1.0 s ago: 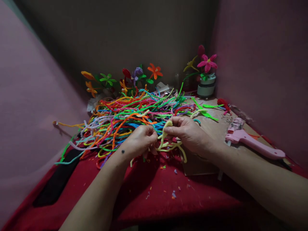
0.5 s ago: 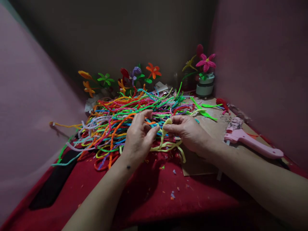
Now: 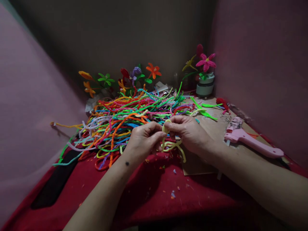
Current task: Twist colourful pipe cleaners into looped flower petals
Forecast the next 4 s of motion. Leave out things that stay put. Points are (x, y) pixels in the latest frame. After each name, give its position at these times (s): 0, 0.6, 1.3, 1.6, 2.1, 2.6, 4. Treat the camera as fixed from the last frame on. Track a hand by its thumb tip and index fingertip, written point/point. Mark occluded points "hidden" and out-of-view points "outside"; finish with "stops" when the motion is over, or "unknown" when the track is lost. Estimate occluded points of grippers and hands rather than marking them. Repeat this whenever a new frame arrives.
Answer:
pale yellow looped pipe cleaner petal: (166, 128) (168, 131) (165, 131) (163, 128) (168, 123) (169, 122) (159, 133)
left hand: (166, 134)/(165, 136) (170, 138)/(167, 144) (166, 138)/(164, 145) (166, 135)/(163, 143) (168, 131)/(161, 133) (166, 136)/(168, 136) (161, 129)/(160, 134)
right hand: (164, 125)/(170, 130) (166, 121)/(172, 128) (165, 126)/(164, 129) (163, 127)/(164, 130) (168, 118)/(170, 120) (165, 123)/(168, 125) (157, 142)/(161, 147)

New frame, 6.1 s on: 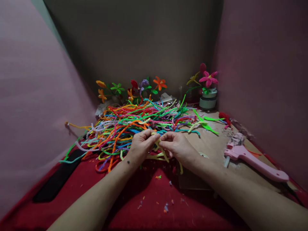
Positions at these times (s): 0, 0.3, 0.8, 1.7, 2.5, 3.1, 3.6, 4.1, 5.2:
pale yellow looped pipe cleaner petal: (158, 139) (159, 139) (157, 140) (159, 143) (159, 142) (160, 144) (164, 134) (164, 132) (171, 131)
left hand: (161, 135)/(157, 142) (162, 137)/(159, 141) (162, 138)/(158, 145) (162, 140)/(161, 142) (162, 140)/(160, 146) (158, 137)/(157, 145) (162, 141)/(160, 148) (161, 141)/(160, 144) (164, 145)/(166, 149)
right hand: (159, 144)/(162, 143) (162, 143)/(164, 144) (163, 144)/(163, 146) (159, 149)/(162, 152) (156, 150)/(161, 155) (157, 151)/(162, 157) (161, 136)/(167, 145) (161, 134)/(166, 142) (164, 131)/(168, 136)

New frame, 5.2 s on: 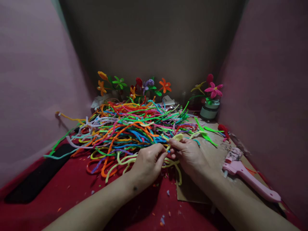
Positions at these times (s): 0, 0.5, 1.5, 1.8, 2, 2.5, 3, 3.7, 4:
pale yellow looped pipe cleaner petal: (175, 139) (172, 139) (171, 142) (169, 143) (168, 144) (169, 145) (171, 141) (170, 145) (172, 143)
left hand: (166, 153)/(167, 157) (169, 148)/(168, 149) (162, 147)/(166, 146) (164, 146)/(163, 153) (165, 150)/(162, 157) (165, 152)/(160, 157) (164, 148)/(162, 149) (165, 155)/(162, 165) (164, 152)/(162, 160)
right hand: (168, 139)/(171, 144) (169, 142)/(169, 144) (167, 146)/(170, 152) (166, 145)/(164, 148) (167, 147)/(165, 151) (167, 148)/(165, 153) (168, 143)/(171, 149) (167, 148)/(168, 154) (169, 145)/(171, 151)

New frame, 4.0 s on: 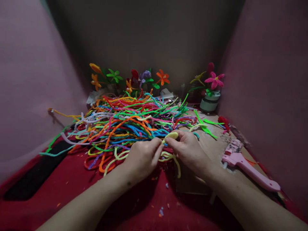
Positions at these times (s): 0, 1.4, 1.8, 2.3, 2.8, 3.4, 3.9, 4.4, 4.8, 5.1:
pale yellow looped pipe cleaner petal: (170, 136) (170, 136) (169, 133) (184, 116) (197, 123) stops
long pale yellow pipe cleaner: hidden hidden hidden hidden hidden (162, 155) (162, 155) (154, 146) (166, 131) (168, 100)
left hand: (161, 146)/(160, 154) (168, 147)/(168, 155) (167, 145)/(167, 151) (181, 121)/(177, 125) (193, 113)/(192, 116) (150, 154)/(147, 156) (146, 151)/(144, 155) (145, 150)/(143, 154) (143, 150)/(141, 154) (146, 148)/(145, 149)
right hand: (166, 139)/(169, 144) (162, 140)/(166, 146) (166, 134)/(166, 135) (164, 150)/(176, 163) (168, 143)/(179, 157) (173, 129)/(174, 148) (161, 147)/(161, 152) (163, 144)/(164, 146) (189, 123)/(185, 123) (194, 112)/(195, 113)

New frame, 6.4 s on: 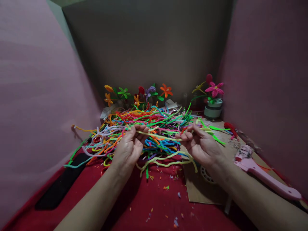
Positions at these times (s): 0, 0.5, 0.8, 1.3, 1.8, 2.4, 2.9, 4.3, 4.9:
long pale yellow pipe cleaner: (163, 137) (160, 145) (162, 143) (168, 143) (173, 187) (161, 144) (155, 154) (156, 138) (156, 138)
left hand: (134, 127)/(138, 127) (131, 124)/(136, 125) (132, 124)/(135, 127) (138, 126)/(141, 130) (169, 138)/(174, 135) (148, 126)/(149, 132) (145, 126)/(147, 129) (167, 148)/(170, 149) (169, 150)/(171, 153)
right hand: (193, 123)/(193, 129) (191, 125)/(185, 124) (196, 122)/(192, 122) (202, 118)/(197, 117) (182, 131)/(173, 138) (164, 156)/(161, 159) (162, 169)/(163, 175) (171, 153)/(163, 162) (165, 156)/(165, 162)

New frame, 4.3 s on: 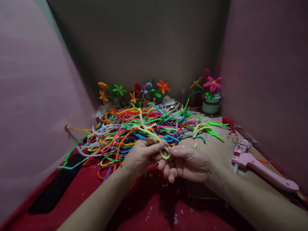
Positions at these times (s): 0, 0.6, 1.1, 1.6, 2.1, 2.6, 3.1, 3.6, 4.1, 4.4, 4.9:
long pale yellow pipe cleaner: (153, 135) (153, 135) (152, 137) (155, 142) (151, 134) (154, 132) (154, 133) (152, 134) (151, 136) (155, 138) (168, 133)
left hand: (165, 145)/(168, 146) (167, 148)/(169, 151) (160, 139)/(160, 146) (155, 136)/(153, 142) (159, 140)/(159, 145) (165, 145)/(165, 152) (163, 141)/(161, 152) (165, 143)/(163, 152) (161, 141)/(161, 147) (165, 144)/(165, 150) (175, 155)/(175, 161)
right hand: (169, 150)/(161, 160) (163, 154)/(164, 160) (162, 155)/(166, 162) (162, 158)/(168, 163) (161, 153)/(167, 158) (164, 151)/(164, 159) (164, 154)/(165, 165) (166, 152)/(168, 163) (164, 152)/(167, 161) (163, 152)/(167, 159) (169, 150)/(171, 152)

